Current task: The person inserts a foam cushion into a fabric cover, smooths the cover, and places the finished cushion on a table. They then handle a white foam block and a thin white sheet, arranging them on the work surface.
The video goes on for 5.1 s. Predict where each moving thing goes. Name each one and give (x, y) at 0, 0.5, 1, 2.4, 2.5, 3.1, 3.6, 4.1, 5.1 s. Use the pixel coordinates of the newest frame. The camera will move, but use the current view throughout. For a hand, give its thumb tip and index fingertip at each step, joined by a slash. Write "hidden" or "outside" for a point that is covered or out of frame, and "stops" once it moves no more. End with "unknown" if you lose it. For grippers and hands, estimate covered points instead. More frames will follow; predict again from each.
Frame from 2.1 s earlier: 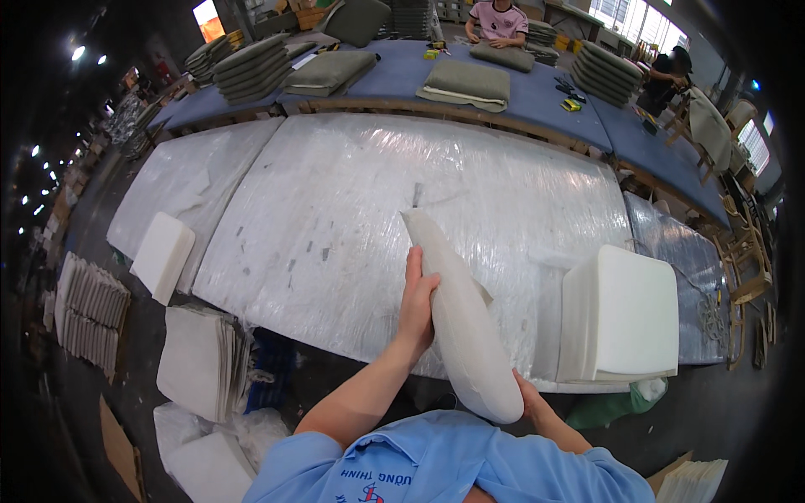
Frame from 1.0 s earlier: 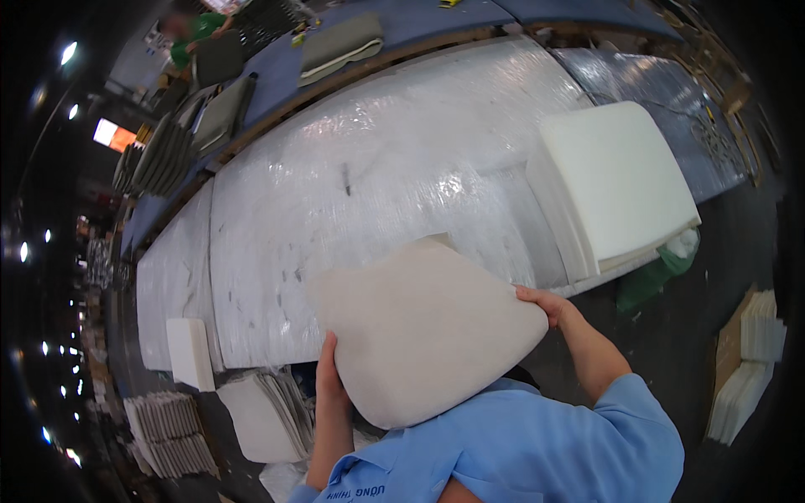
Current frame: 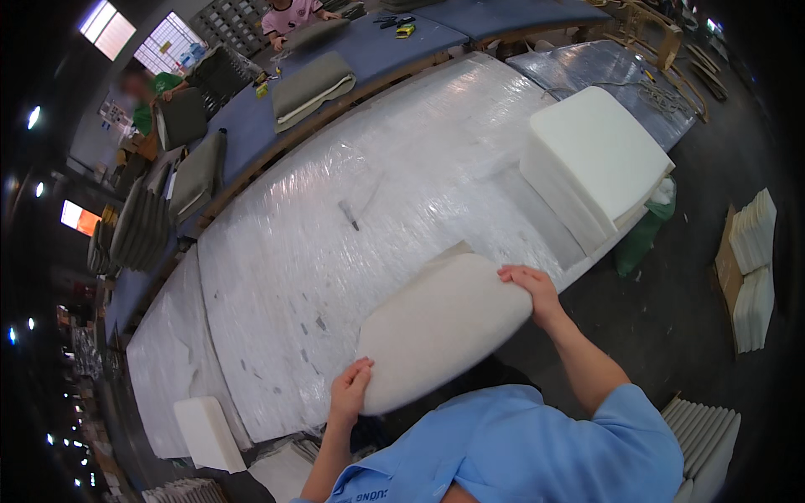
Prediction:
cushion in light grey fabric cover: (440, 327) (447, 328) (445, 338) (452, 370) (452, 370) (466, 364) (451, 365) (456, 363) (458, 357)
left hand: (367, 370)/(370, 363) (377, 354)/(373, 353) (360, 378)/(361, 368) (398, 370)/(386, 357) (398, 365)/(385, 350) (438, 309)/(432, 307) (399, 340)/(394, 341) (394, 343)/(387, 344) (382, 335)/(378, 336)
right hand: (514, 274)/(504, 277) (474, 274)/(477, 258) (478, 274)/(478, 269) (448, 301)/(446, 298) (441, 301)/(440, 298) (458, 298)/(458, 295) (446, 288)/(449, 288) (453, 289)/(455, 289) (459, 275)/(459, 272)

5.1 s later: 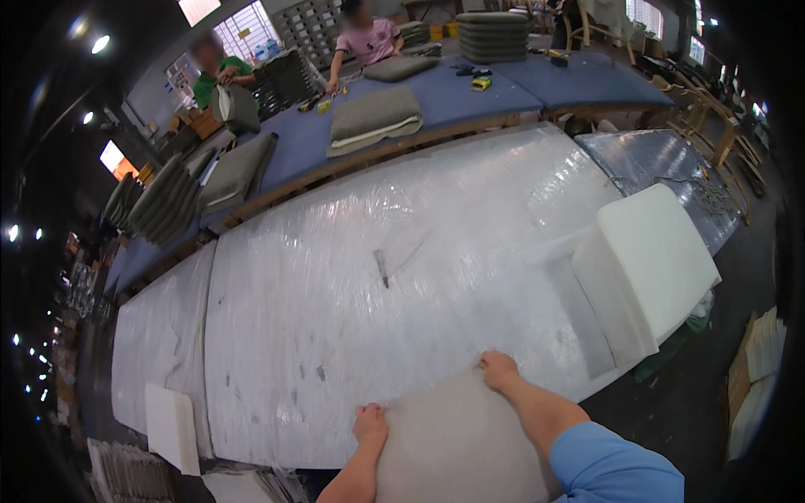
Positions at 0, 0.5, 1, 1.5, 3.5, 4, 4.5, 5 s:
cushion in light grey fabric cover: (458, 446) (470, 446) (472, 447) (473, 453) (458, 438) (473, 432) (472, 432) (446, 442)
left hand: (384, 406)/(379, 405) (427, 438)/(413, 425) (424, 426)/(410, 422) (434, 405)/(425, 387) (383, 416)/(382, 413) (392, 438)/(391, 434) (383, 432)/(382, 423) (331, 465)/(349, 452)
right hand: (481, 362)/(482, 359) (446, 437)/(449, 414) (452, 421)/(451, 402) (474, 378)/(474, 370) (482, 362)/(484, 361) (486, 405)/(489, 391) (497, 384)/(497, 379) (561, 378)/(538, 390)

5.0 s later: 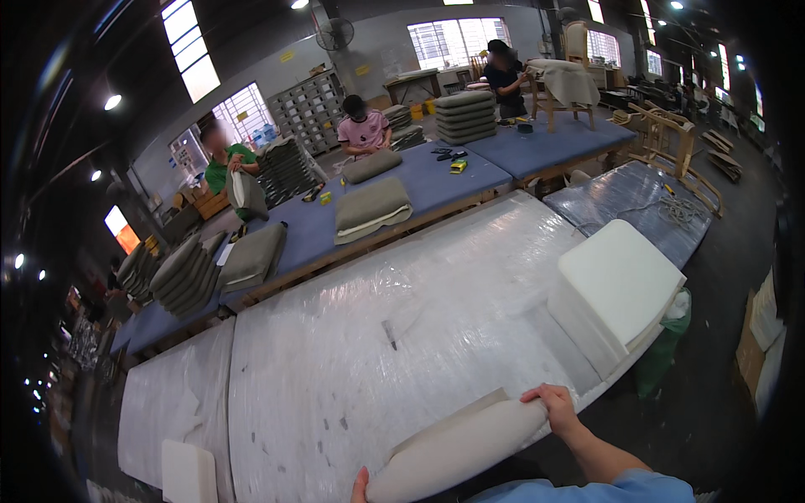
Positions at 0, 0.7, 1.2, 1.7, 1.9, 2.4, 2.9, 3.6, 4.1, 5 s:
cushion in light grey fabric cover: (455, 449) (468, 436) (475, 436) (487, 463) (521, 492) hidden hidden hidden hidden hidden
left hand: (362, 481)/(376, 473) (381, 464)/(392, 460) (390, 435)/(396, 432) (453, 462)/(456, 453) (476, 489)/(479, 473) outside unknown
right hand: (541, 388)/(524, 402) (507, 386)/(501, 403) (521, 404)/(509, 412) (536, 491)/(520, 489) outside unknown

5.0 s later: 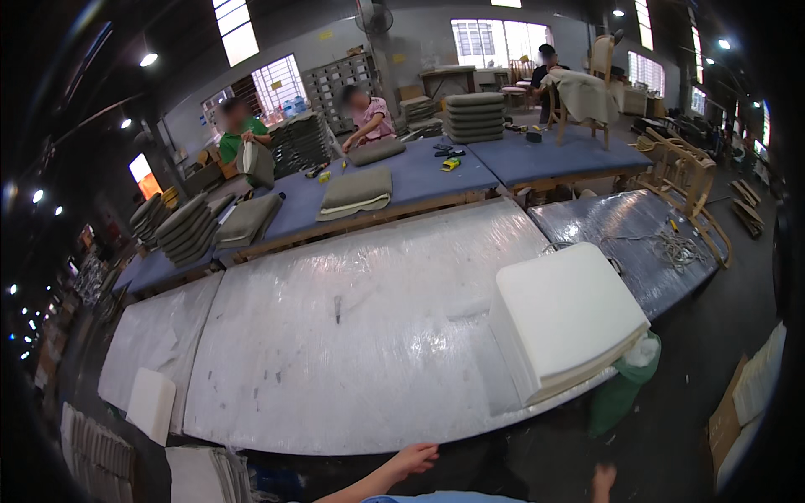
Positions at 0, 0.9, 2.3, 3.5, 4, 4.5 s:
white foam pad: (570, 308) (541, 317) (371, 405) (373, 393) stops
left hand: (424, 454)/(423, 452) (517, 347)/(503, 352) (314, 433)/(308, 428) (491, 338)/(471, 349) stops
right hand: (580, 461)/(586, 459) (590, 292)/(601, 296) (454, 439)/(466, 436) (585, 307)/(592, 317) stops

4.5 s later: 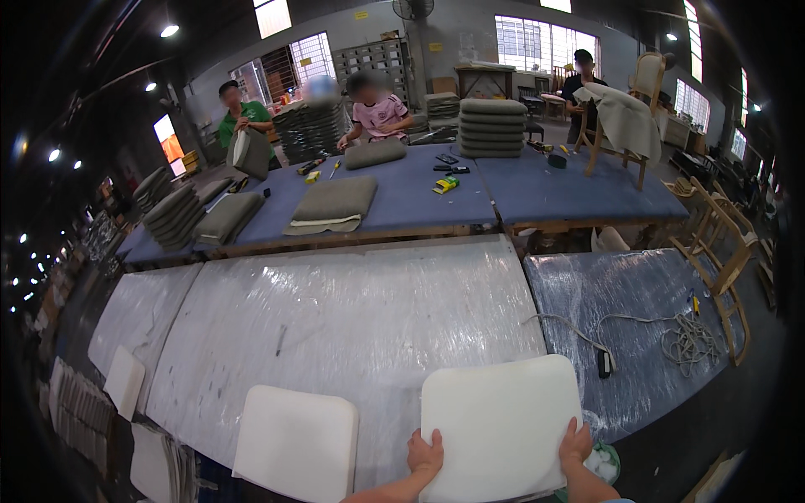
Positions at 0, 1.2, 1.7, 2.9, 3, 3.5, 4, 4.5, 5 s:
left hand: (439, 429)/(418, 428) (326, 438)/(313, 422) (252, 451)/(242, 441) (262, 459)/(249, 451) (280, 462)/(270, 449) outside/(379, 492) outside outside outside
right hand: (575, 418)/(581, 428) (571, 424)/(591, 411) (344, 478)/(372, 469) outside outside outside outside (585, 473)/(593, 467) (613, 448)/(609, 449)

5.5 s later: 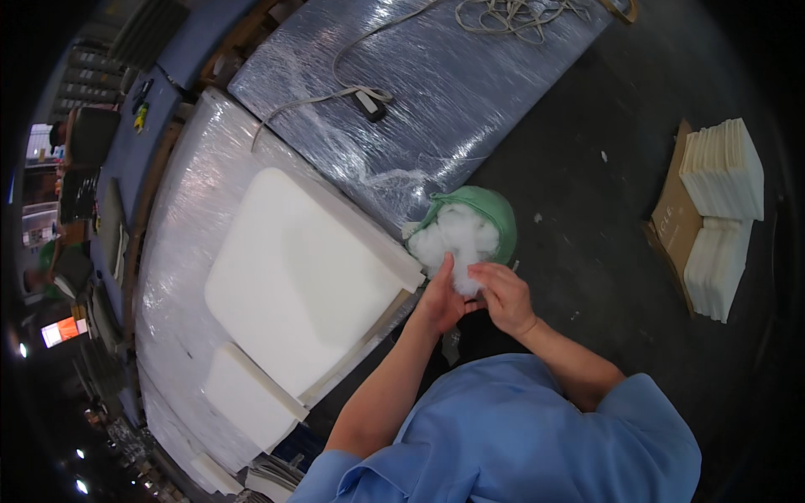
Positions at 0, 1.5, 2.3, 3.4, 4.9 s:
wad of white fiber stuffing: (467, 277) (469, 285) (475, 298) (299, 438) (231, 421)
left hand: (457, 261)/(477, 262) (473, 260)/(479, 264) (469, 281)/(479, 278) (305, 460)/(296, 443) (230, 425)/(235, 421)
right hand: (483, 286)/(474, 276) (476, 301)/(474, 306) (454, 234)/(458, 247) (282, 410)/(286, 409) (225, 415)/(226, 410)

